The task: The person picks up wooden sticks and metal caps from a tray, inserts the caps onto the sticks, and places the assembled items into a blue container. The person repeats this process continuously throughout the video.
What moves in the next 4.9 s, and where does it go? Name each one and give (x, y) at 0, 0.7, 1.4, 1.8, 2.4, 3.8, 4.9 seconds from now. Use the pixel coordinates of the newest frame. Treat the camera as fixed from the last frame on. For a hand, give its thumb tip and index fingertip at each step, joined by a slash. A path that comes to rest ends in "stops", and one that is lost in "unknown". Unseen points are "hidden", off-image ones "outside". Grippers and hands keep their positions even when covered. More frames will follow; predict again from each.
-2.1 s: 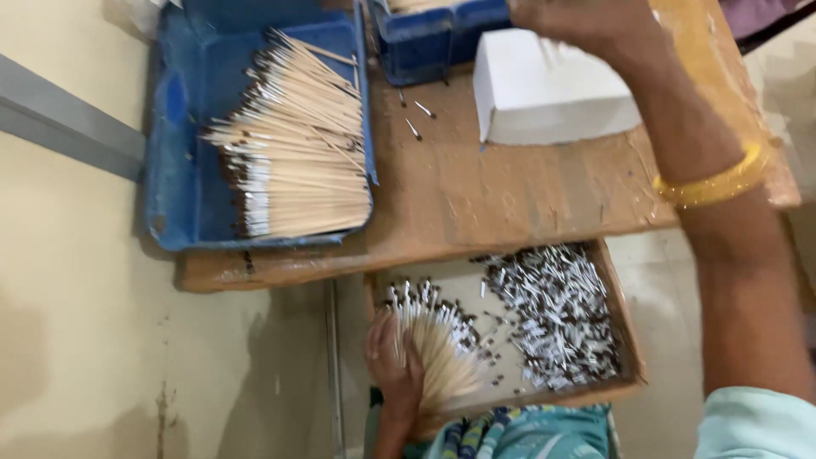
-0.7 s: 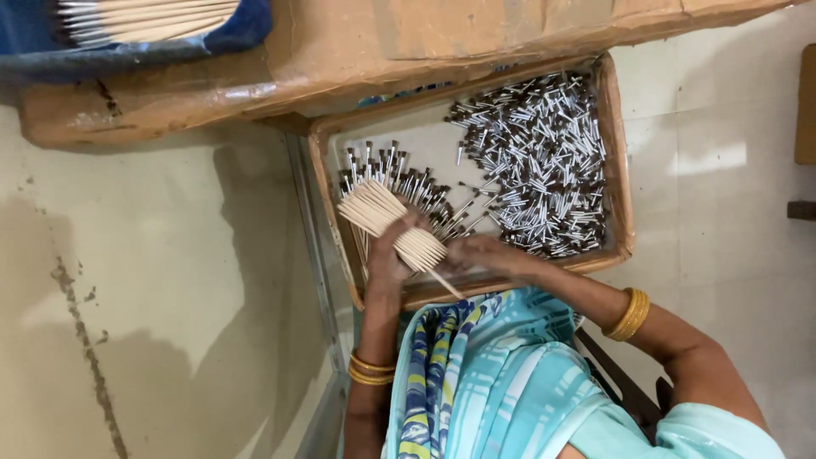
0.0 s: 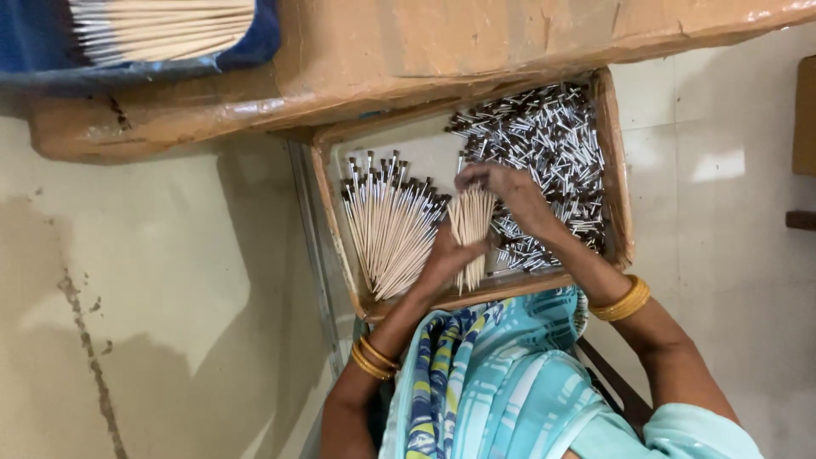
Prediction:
bundle of plain wooden sticks: (471, 233) (472, 242) (448, 225) (435, 224) (447, 233) (441, 245) (438, 232)
left hand: (491, 243)/(489, 220) (494, 257)/(489, 220) (466, 232)/(463, 211) (460, 232)/(449, 207) (470, 240)/(464, 214) (459, 247)/(454, 228) (458, 238)/(456, 218)
right hand: (497, 173)/(466, 176) (467, 204)/(471, 199) (477, 223)/(474, 210) (491, 217)/(489, 210) (471, 226)/(473, 218) (494, 222)/(490, 223) (495, 226)/(495, 229)

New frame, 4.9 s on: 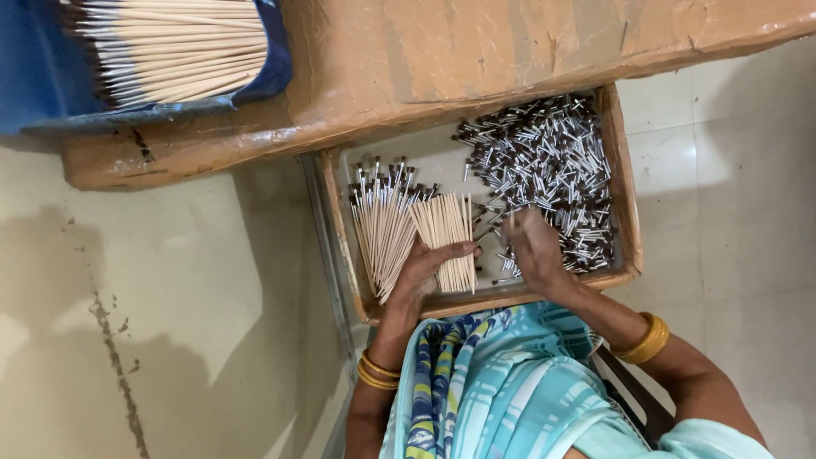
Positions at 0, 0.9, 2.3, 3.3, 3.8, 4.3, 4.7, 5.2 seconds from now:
bundle of plain wooden sticks: (447, 242) (455, 244) (450, 243) (452, 244) (461, 249) (460, 252) stops
second bundle of plain wooden sticks: (513, 229) (508, 220) (503, 280) (517, 238) (507, 229) (505, 232) (527, 237) (506, 292)
left hand: (467, 248)/(465, 227) (474, 250)/(473, 226) (470, 248)/(466, 233) (473, 247)/(470, 225) (483, 254)/(478, 225) (482, 255)/(476, 230) (478, 259)/(476, 238) (474, 257)/(475, 242)
right hand: (504, 235)/(504, 238) (488, 226)/(487, 233) (496, 265)/(474, 257) (509, 230)/(502, 233) (485, 244)/(484, 234) (491, 234)/(488, 240) (518, 237)/(509, 241) (503, 278)/(478, 268)

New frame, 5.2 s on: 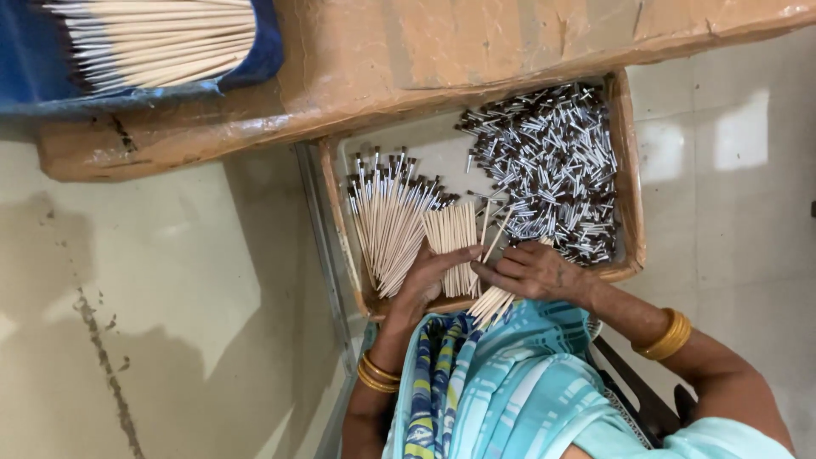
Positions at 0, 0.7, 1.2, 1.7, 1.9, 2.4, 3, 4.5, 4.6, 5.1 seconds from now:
second bundle of plain wooden sticks: (505, 288) (501, 283) (505, 282) (530, 224) (528, 232) (526, 216) (493, 277) (506, 268) (515, 238) (529, 216)
right hand: (502, 274)/(476, 263) (501, 278)/(472, 261) (490, 275)/(479, 256) (513, 221)/(505, 232) (509, 240)/(506, 243) (506, 228)/(502, 229) (496, 291)/(472, 267) (492, 267)/(488, 250) (496, 248)/(497, 229) (511, 224)/(502, 233)

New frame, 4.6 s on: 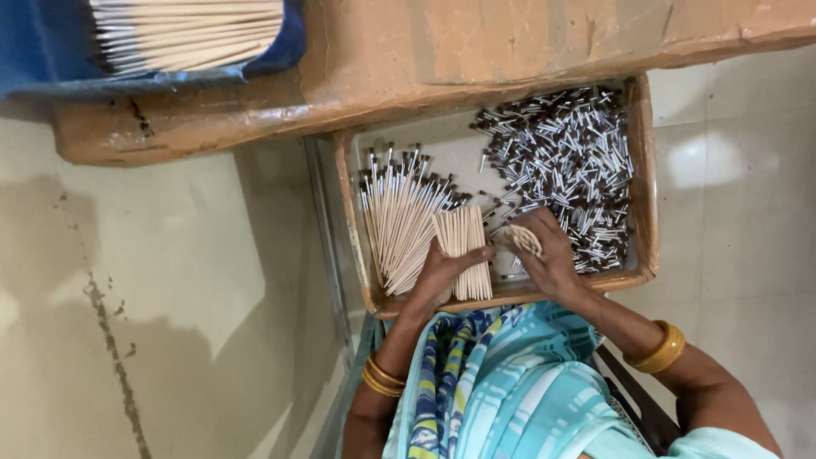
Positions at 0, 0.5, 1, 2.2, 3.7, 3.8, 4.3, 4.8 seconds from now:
second bundle of plain wooden sticks: (524, 240) (539, 218) (530, 226) (512, 280) (516, 272) (517, 269) (507, 265) (521, 237)
right hand: (504, 248)/(506, 229) (520, 225)/(510, 233) (506, 237)/(503, 242) (508, 280)/(486, 260) (513, 263)/(498, 254) (513, 263)/(497, 253) (498, 261)/(484, 251) (501, 249)/(500, 243)

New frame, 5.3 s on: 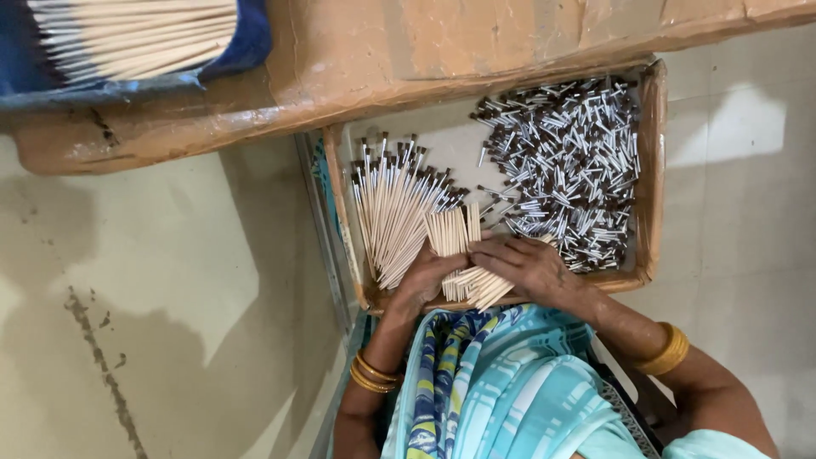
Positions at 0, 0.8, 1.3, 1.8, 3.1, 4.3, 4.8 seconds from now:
second bundle of plain wooden sticks: (500, 275) (509, 233) (529, 243) (499, 277) (496, 275) (523, 229) (499, 277)
right hand: (497, 280)/(478, 252) (482, 248)/(482, 237) (511, 257)/(505, 250) (505, 278)/(485, 257) (497, 283)/(475, 252) (510, 246)/(506, 221) (492, 292)/(483, 256)

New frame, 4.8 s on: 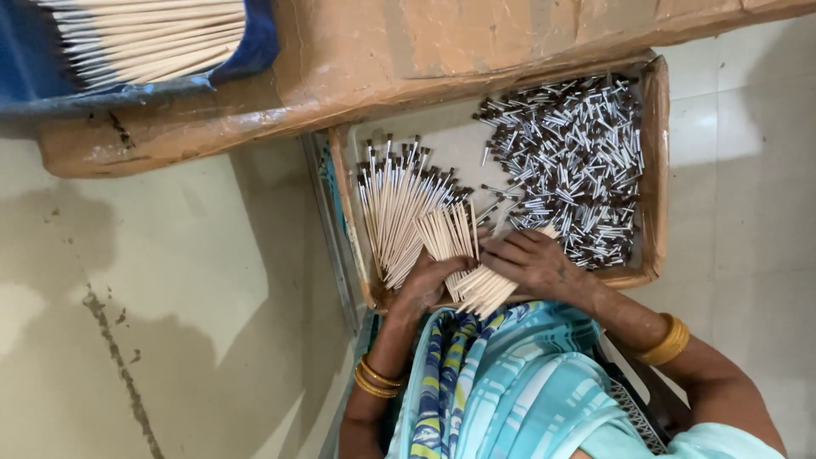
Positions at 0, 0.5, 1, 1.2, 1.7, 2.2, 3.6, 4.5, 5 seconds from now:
second bundle of plain wooden sticks: (500, 277) (501, 226) (527, 233) (517, 236) (493, 277) (510, 232) (520, 241) (515, 224) (538, 239)
left hand: (468, 264)/(476, 232) (474, 260)/(470, 233) (474, 260)/(480, 227) (472, 259)/(474, 229) (462, 268)/(469, 240) (476, 265)/(483, 223) (469, 260)/(480, 220) (476, 257)/(474, 213) (475, 257)/(486, 230)
right hand: (494, 292)/(484, 256) (477, 246)/(479, 235) (506, 249)/(502, 235) (498, 256)/(493, 232) (502, 291)/(473, 256) (491, 253)/(488, 234) (508, 262)/(502, 238) (491, 244)/(489, 227) (521, 260)/(519, 240)

